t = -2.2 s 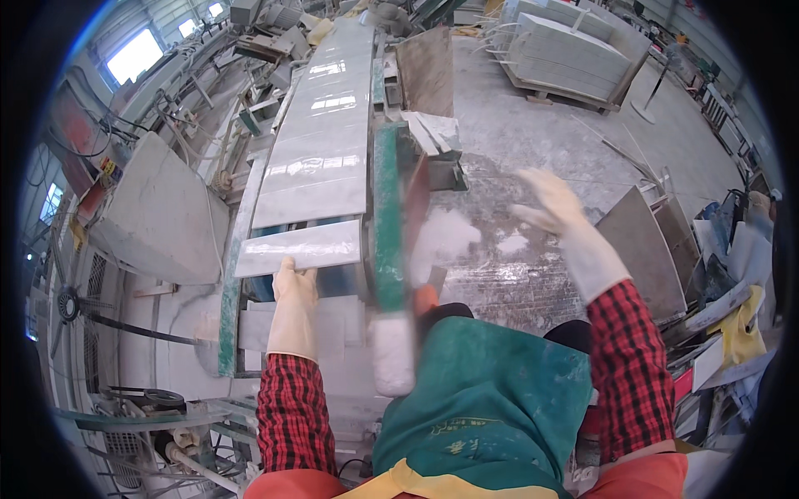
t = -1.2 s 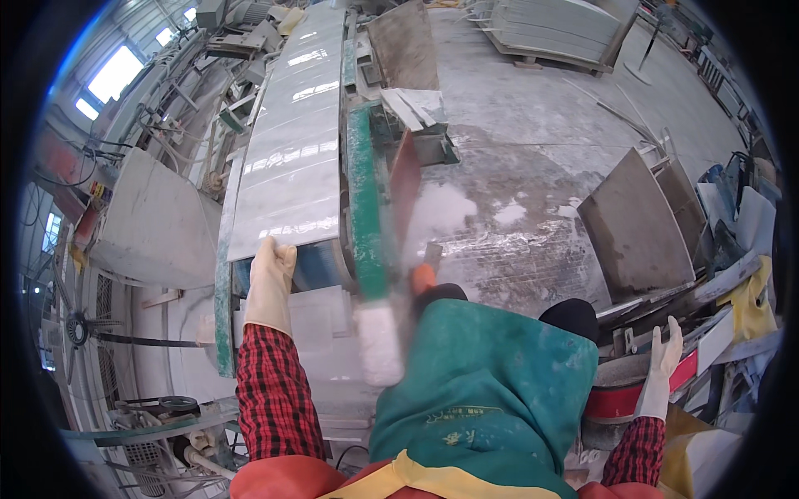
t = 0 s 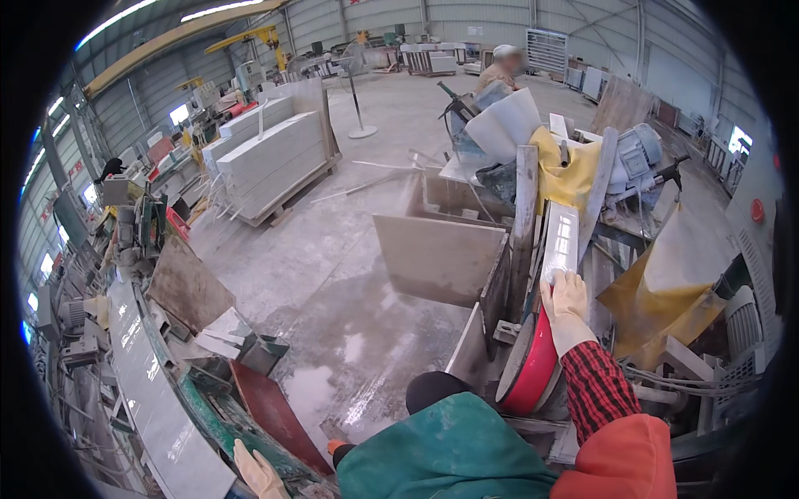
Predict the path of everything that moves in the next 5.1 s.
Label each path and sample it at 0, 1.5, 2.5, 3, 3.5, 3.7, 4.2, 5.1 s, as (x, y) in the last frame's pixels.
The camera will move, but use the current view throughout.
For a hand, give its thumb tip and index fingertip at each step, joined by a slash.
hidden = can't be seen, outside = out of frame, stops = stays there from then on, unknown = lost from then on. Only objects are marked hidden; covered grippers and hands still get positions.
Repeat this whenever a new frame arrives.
white marble tile: (561, 247) (559, 255) (557, 259) (558, 262) (557, 266) (555, 267) (559, 268) (553, 318)
right hand: (546, 282)/(558, 279) (535, 294)/(549, 283) (533, 308)/(546, 295) (529, 317)/(545, 300) (525, 326)/(542, 303) (525, 325)/(538, 306) (538, 302)/(547, 285) (545, 261)/(561, 247)

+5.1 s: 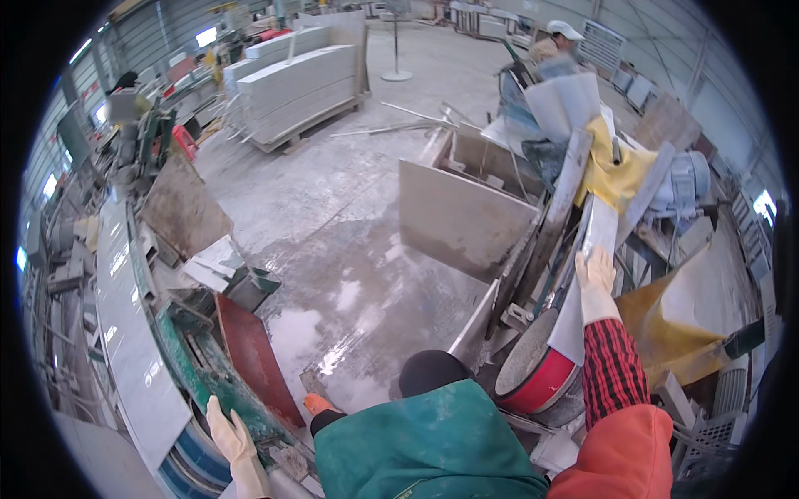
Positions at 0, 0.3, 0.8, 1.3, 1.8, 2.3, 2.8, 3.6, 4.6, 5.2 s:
white marble tile: (572, 318) (588, 293) (594, 254) (229, 343) (188, 451) (190, 445) (187, 446) (181, 442) (170, 437) (170, 437)
white marble tile: (601, 237) (603, 231) (603, 231) (603, 231) (603, 231) (603, 231) (596, 243) (598, 253) (600, 244) (597, 247)
left hand: (230, 415)/(212, 398) (237, 412)/(217, 395) (237, 410)/(219, 397) (226, 381)/(235, 358) (188, 461)/(192, 455) (185, 448)/(190, 443) (184, 447)/(190, 444) (181, 443)/(197, 452) (239, 410)/(218, 391) (228, 412)/(212, 396)
right hand: (580, 257)/(598, 248) (558, 326)/(585, 309) (570, 310)/(595, 276) (297, 382)/(246, 347) (271, 377)/(233, 348) (561, 257)/(565, 231) (574, 286)/(585, 268) (567, 297)/(580, 279) (580, 269)/(591, 259) (576, 276)/(589, 265)

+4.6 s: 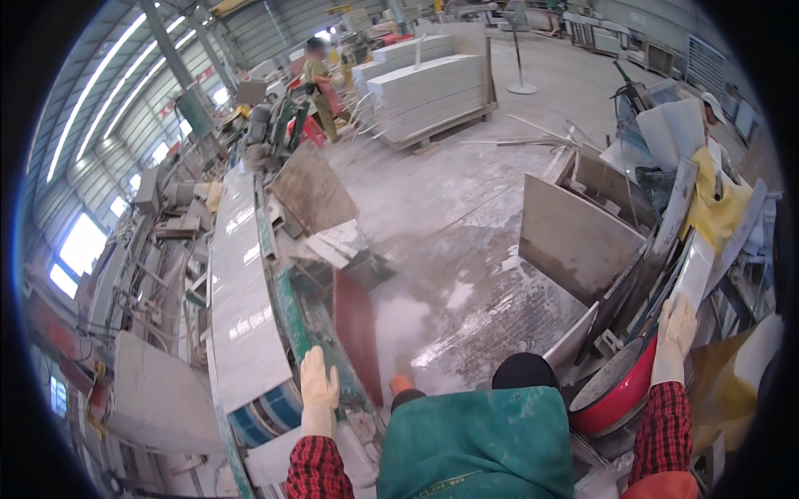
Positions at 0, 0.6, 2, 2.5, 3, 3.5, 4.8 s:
white marble tile: (690, 279) (685, 282) (660, 334) (660, 334) (668, 319) (671, 300) (262, 400)
left hand: (332, 368)/(318, 348) (320, 368)/(310, 351) (318, 370)/(309, 353) (314, 372)/(304, 354) (324, 369)/(312, 350) (331, 369)/(315, 352) (267, 408)/(260, 403)
right hand: (671, 303)/(682, 296) (665, 310)/(679, 301) (680, 287)/(690, 273) (691, 268)/(700, 254) (670, 309)/(689, 299) (660, 324)/(673, 310) (420, 325)/(393, 301)

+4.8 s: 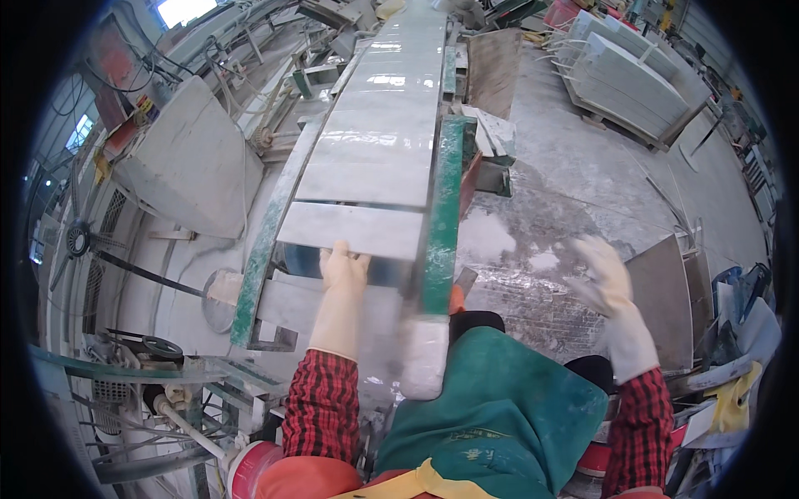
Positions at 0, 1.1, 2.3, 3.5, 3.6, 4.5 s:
white marble tile: (350, 230) (358, 222) (396, 217) stops
left hand: (345, 241)/(334, 229) (342, 227)/(348, 233) (439, 242)/(438, 215) (438, 238)/(439, 215) stops
right hand: (577, 282)/(578, 245) (655, 393)/(672, 373) (678, 424)/(684, 427) (674, 423)/(683, 424) stops

